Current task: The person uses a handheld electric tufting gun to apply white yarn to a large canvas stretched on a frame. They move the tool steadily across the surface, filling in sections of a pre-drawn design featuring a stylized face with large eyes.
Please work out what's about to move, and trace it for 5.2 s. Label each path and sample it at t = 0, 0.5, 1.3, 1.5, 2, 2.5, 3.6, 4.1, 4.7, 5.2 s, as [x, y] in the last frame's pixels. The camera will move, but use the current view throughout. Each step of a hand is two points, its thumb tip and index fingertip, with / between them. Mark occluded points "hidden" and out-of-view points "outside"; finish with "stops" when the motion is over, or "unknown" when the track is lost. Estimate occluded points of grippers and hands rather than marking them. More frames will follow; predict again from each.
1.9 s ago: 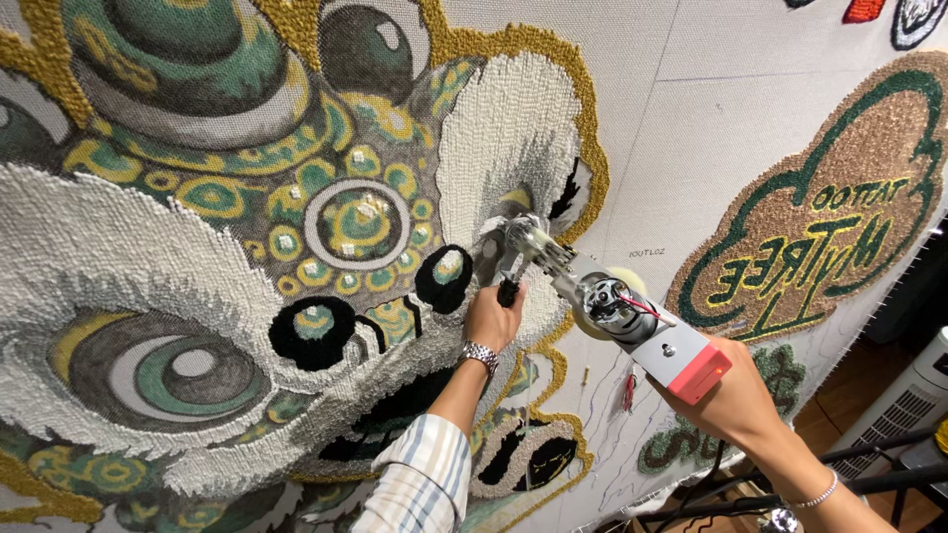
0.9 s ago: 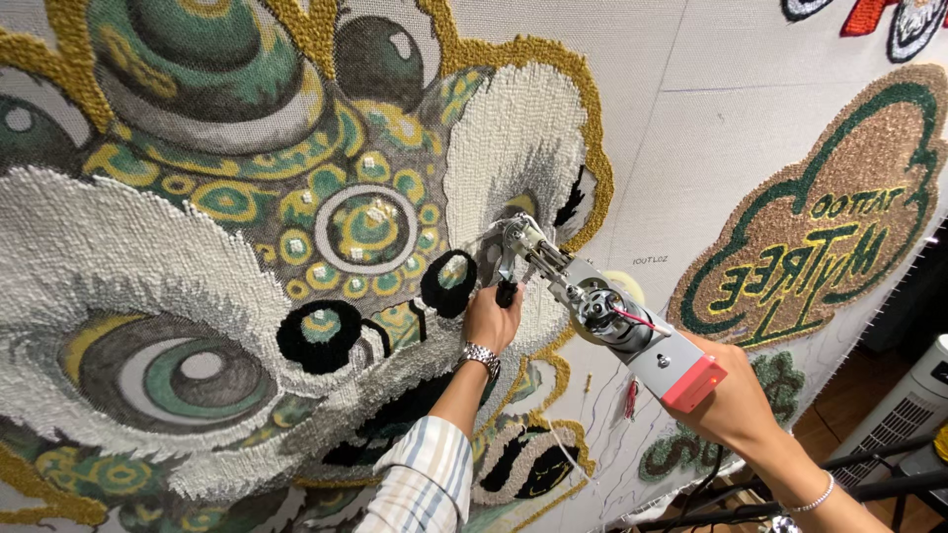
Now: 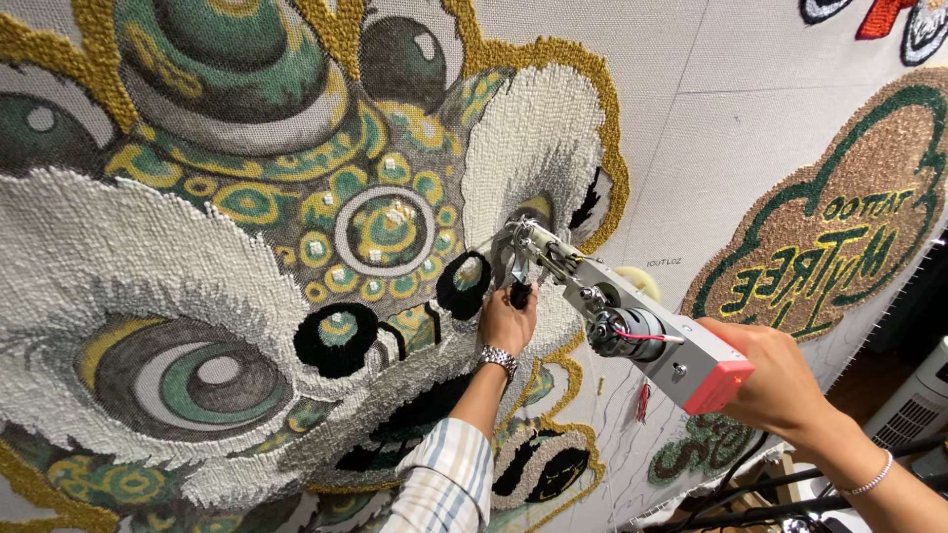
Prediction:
white and pink tufting gun: [622, 314] [624, 321] [757, 327] [763, 327] [736, 335] [750, 380] [796, 452] [788, 446] [780, 445] [767, 441]
left hand: [536, 290]/[522, 306] [536, 292]/[519, 307] [630, 334]/[636, 343] [638, 333]/[643, 336] [617, 358]/[614, 366] [620, 382]/[633, 374] [556, 246]/[569, 233] [547, 243]/[572, 229] [540, 250]/[565, 243] [550, 252]/[568, 249]
right hand: [687, 379]/[682, 333] [687, 387]/[676, 320] [811, 413]/[813, 394] [814, 416]/[813, 393] [788, 424]/[770, 381] [833, 432]/[769, 435] outside/[793, 505] outside/[786, 500] [869, 528]/[773, 499] [853, 522]/[768, 497]

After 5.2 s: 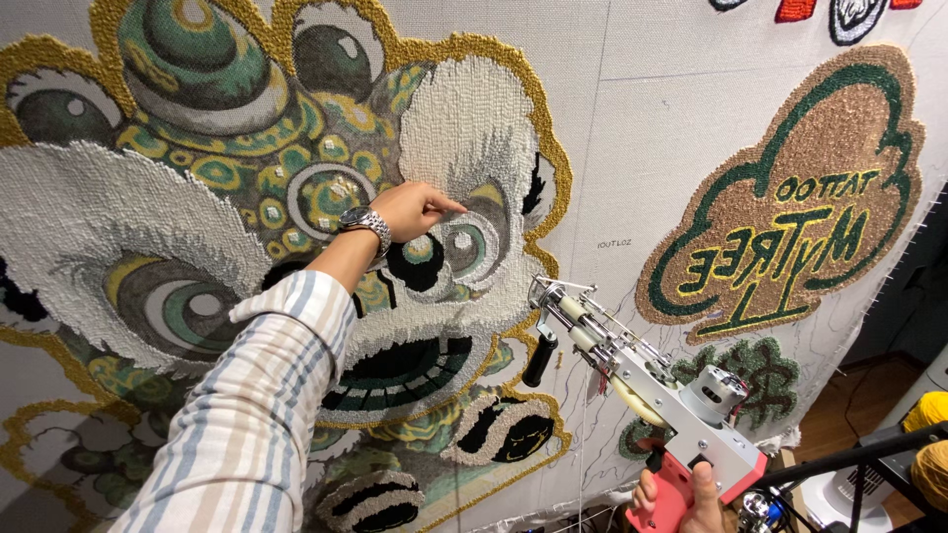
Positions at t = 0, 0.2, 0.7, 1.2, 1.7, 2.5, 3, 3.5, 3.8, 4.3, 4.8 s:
white and pink tufting gun: [655, 395] [657, 393] [668, 394] [669, 399] [665, 397] [668, 368] [645, 363] [638, 363] [654, 372] [679, 411] [643, 395]
left hand: [446, 216]/[464, 214] [444, 212]/[464, 208] [473, 288]/[476, 279] [490, 262]/[493, 216] [488, 283]/[505, 239] [570, 358]/[570, 348] [551, 360]/[555, 368] [549, 365]/[553, 353] [568, 368]/[566, 358] [577, 397]/[586, 400] [556, 389]/[562, 395]
right hand: [710, 464]/[654, 446] [711, 460]/[652, 445] [724, 461]/[653, 446] [723, 464]/[656, 448] [720, 461]/[649, 446] [761, 425]/[670, 423] [748, 414]/[667, 417] [734, 403]/[659, 421] [752, 414]/[680, 429] [777, 474]/[705, 467] [728, 437]/[668, 440]

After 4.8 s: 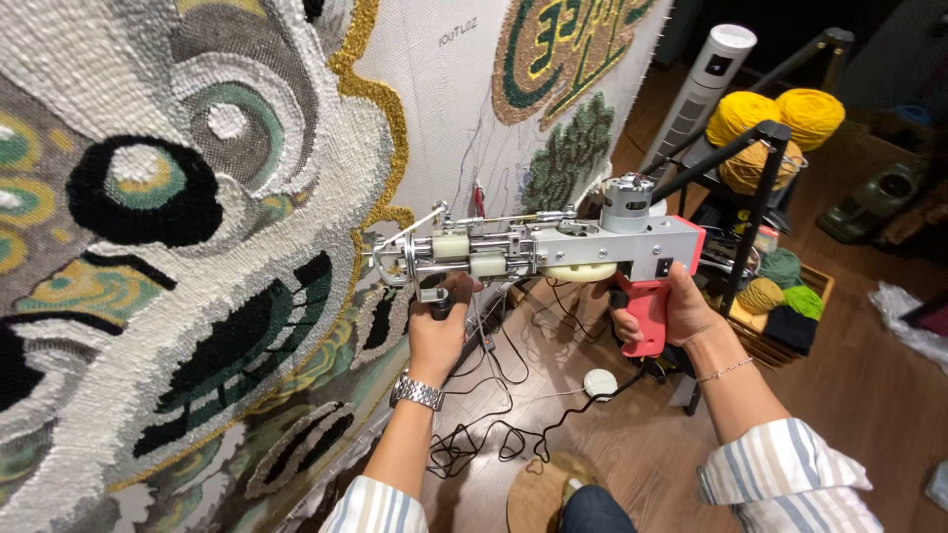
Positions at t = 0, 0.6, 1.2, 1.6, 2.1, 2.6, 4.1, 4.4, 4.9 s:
white and pink tufting gun: [575, 249] [595, 242] [638, 201] [639, 130] outside outside outside outside outside
left hand: [467, 285]/[475, 286] [477, 287]/[479, 265] [513, 250]/[499, 246] [504, 182]/[488, 174] [463, 37]/[463, 59] outside/[452, 23] [443, 1]/[448, 35] outside/[402, 31] outside/[311, 38]
right hand: [688, 267]/[609, 285] [712, 273]/[637, 288] [719, 257]/[678, 269] [710, 205]/[675, 211] [737, 68]/[692, 73] [729, 14]/[674, 35] outside/[695, 5] [658, 7]/[633, 18] [564, 31]/[559, 57]

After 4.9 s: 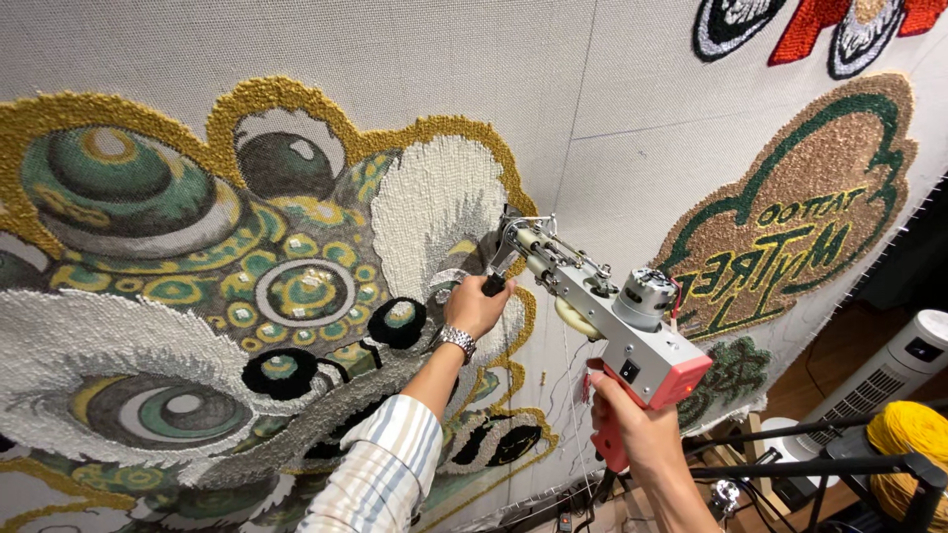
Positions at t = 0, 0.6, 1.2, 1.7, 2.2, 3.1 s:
white and pink tufting gun: [604, 314] [595, 316] [592, 308] [591, 303] [587, 303] [664, 312]
left hand: [516, 282]/[498, 306] [508, 279]/[493, 304] [509, 269]/[496, 293] [510, 261]/[495, 283] [508, 262]/[494, 281] [583, 296]/[582, 309]
right hand: [598, 379]/[600, 382] [585, 378]/[586, 385] [587, 374]/[588, 381] [588, 370]/[591, 376] [585, 373]/[588, 377] [690, 398]/[689, 380]

